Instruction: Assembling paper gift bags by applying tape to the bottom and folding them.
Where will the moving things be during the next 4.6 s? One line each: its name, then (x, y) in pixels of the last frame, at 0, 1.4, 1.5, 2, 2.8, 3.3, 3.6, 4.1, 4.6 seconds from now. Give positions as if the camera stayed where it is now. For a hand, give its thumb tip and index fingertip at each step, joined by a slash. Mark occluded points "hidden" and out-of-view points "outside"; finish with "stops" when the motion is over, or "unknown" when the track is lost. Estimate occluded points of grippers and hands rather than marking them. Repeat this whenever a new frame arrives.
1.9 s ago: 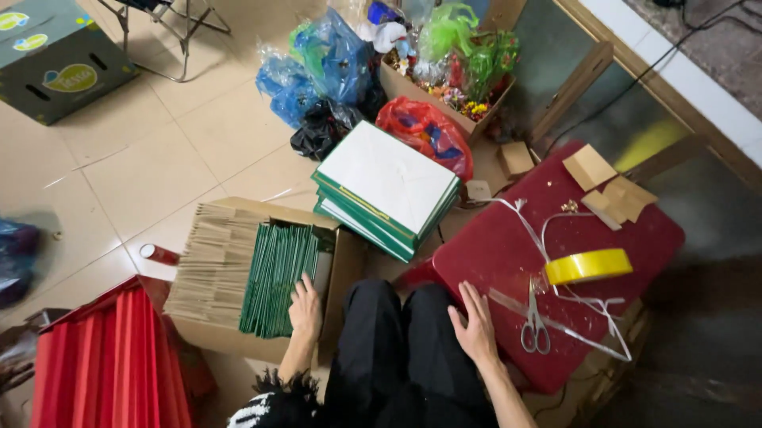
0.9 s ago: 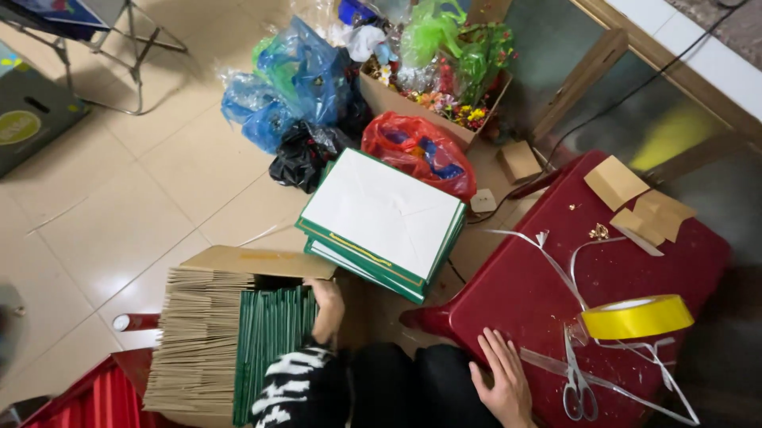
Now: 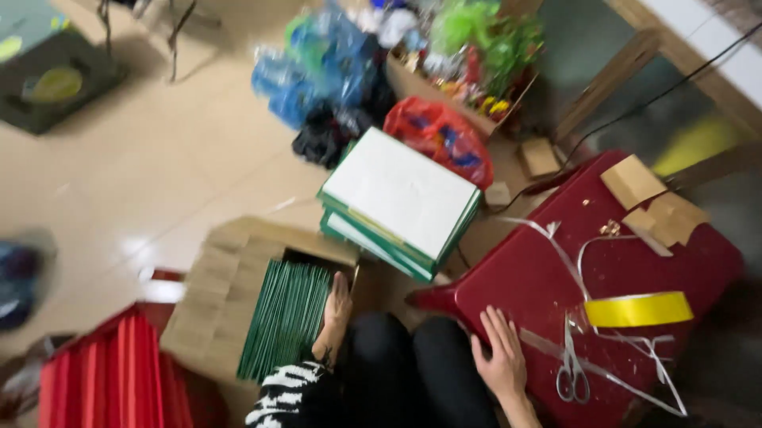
green and white paper bag: (326, 319) (284, 318) stops
green and white paper bag: (400, 193) (400, 193) (400, 193) (400, 193) (405, 189) (464, 352) (466, 377) stops
cardboard box of folded bags: (260, 309) (249, 297) stops
metal scissors: (570, 367) (570, 367) (570, 367) (570, 367) (570, 367) (570, 367) (579, 363) (568, 347) (602, 381)
left hand: (343, 312)/(341, 291) (257, 319)/(213, 314) (269, 322)/(230, 302) (363, 282)/(358, 268) (440, 231)/(446, 211) outside (483, 401)/(483, 371) (508, 390)/(507, 366) (577, 309)/(571, 284)
right hand: (475, 338)/(483, 313) (481, 341)/(490, 316) (483, 340)/(490, 316) (497, 343)/(497, 324) (528, 354)/(530, 339) (524, 360)/(516, 341) (583, 364)/(584, 350) (562, 352)/(570, 350) (600, 390)/(605, 378)

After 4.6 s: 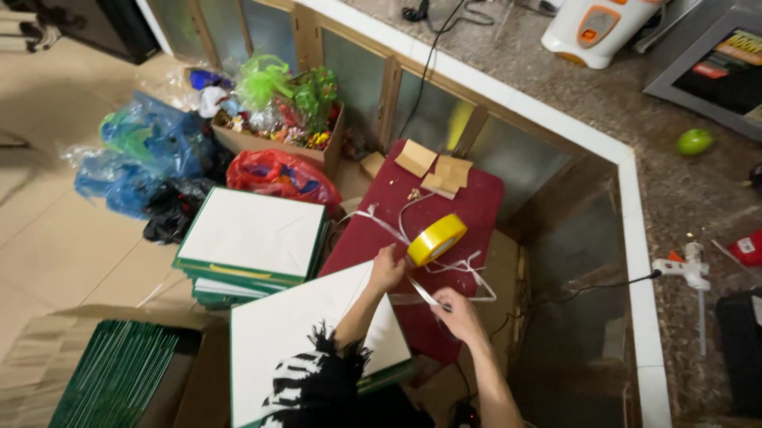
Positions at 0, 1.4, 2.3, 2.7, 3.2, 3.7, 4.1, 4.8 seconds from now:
metal scissors: (433, 302) (457, 267) (447, 310) (429, 289) (429, 294) (425, 291) (418, 287) (418, 287)
yellow tape roll: (436, 240) (437, 222) stops
clear tape strip: hidden (375, 290) (371, 296) (370, 294) (369, 297) (325, 326) (341, 310) (310, 321)
left hand: (403, 261)/(395, 246) (348, 312)/(347, 294) (346, 314)/(342, 299) (347, 318)/(344, 305) (347, 322)/(347, 307) (295, 311)/(305, 301) (330, 294)/(347, 279) (255, 324)/(247, 321)
right hand: (433, 309)/(434, 299) (460, 272)/(465, 268) (449, 325)/(442, 317) (423, 298)/(423, 298) (422, 298)/(423, 300) (432, 309)/(431, 289) (323, 357)/(334, 287) (369, 317)/(363, 311)

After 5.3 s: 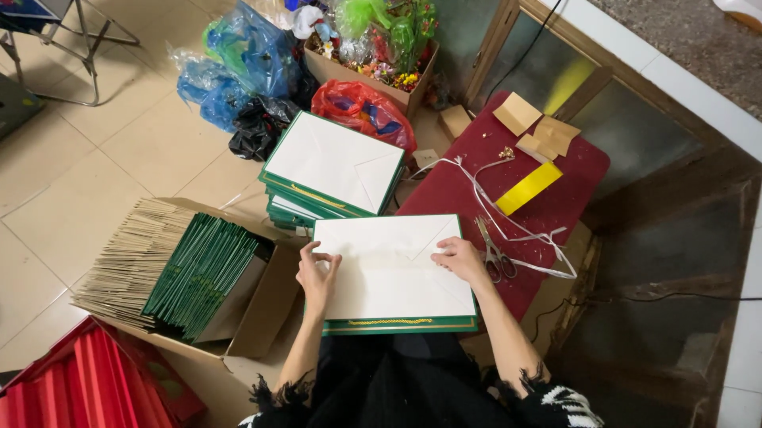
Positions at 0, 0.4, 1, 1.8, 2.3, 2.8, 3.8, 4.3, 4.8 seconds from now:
green and white paper bag: (392, 272) (386, 273) (387, 275) (244, 212) (216, 288) (224, 281) (251, 284) stops
green and white paper bag: (335, 164) (335, 164) (335, 164) (335, 164) (335, 164) (335, 164) (326, 161) (366, 173) (394, 276)
left hand: (341, 255)/(319, 243) (348, 262)/(338, 246) (380, 281)/(382, 259) (192, 242)/(179, 226) (198, 297)/(197, 280) (228, 311)/(222, 291) (374, 217)/(359, 193) (377, 215)/(375, 212) (413, 299)/(405, 271)
right hand: (434, 260)/(438, 247) (427, 257)/(438, 244) (406, 279)/(404, 260) (398, 237)/(408, 208) (402, 251)/(410, 224) (392, 263)/(396, 237) (424, 251)/(425, 236) (431, 226)/(427, 220) (452, 262)/(458, 248)

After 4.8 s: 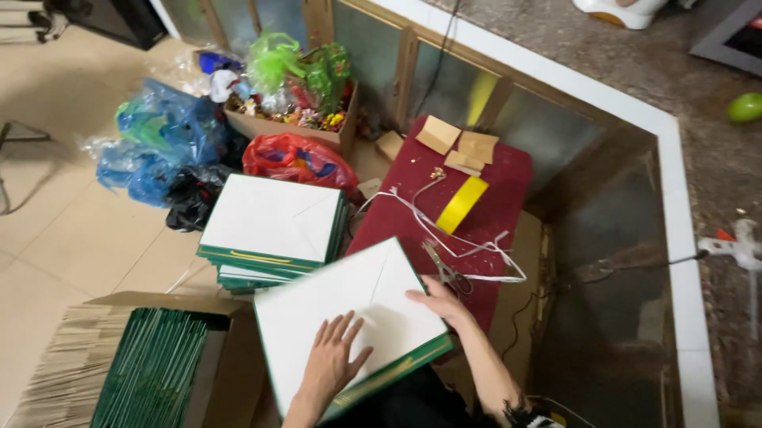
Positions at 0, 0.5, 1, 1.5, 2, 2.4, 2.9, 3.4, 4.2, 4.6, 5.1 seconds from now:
metal scissors: (444, 271) (446, 271) (459, 285) (483, 230) (491, 240) (477, 288) (454, 267) (442, 271) (442, 288) stops
clear tape strip: hidden hidden hidden hidden (417, 265) (416, 263) (386, 285) (353, 293) (344, 300) (346, 299) (341, 307)
left hand: (372, 347)/(360, 319) (392, 315)/(387, 292) (442, 247)/(439, 249) (442, 241)/(435, 257) (387, 287)/(390, 304) (396, 275)/(393, 289) (383, 295)/(363, 267) (320, 267)/(346, 271) (219, 313)/(275, 304) (303, 312)/(290, 303) (308, 322)/(290, 313)
right hand: (408, 296)/(414, 279) (454, 290)/(455, 272) (467, 308)/(459, 280) (480, 240)/(481, 225) (483, 249)/(493, 230) (475, 286)/(464, 296) (452, 286)/(454, 263) (424, 280)/(426, 267) (390, 293)/(384, 288) (388, 285)/(384, 284) (379, 294)/(384, 289)

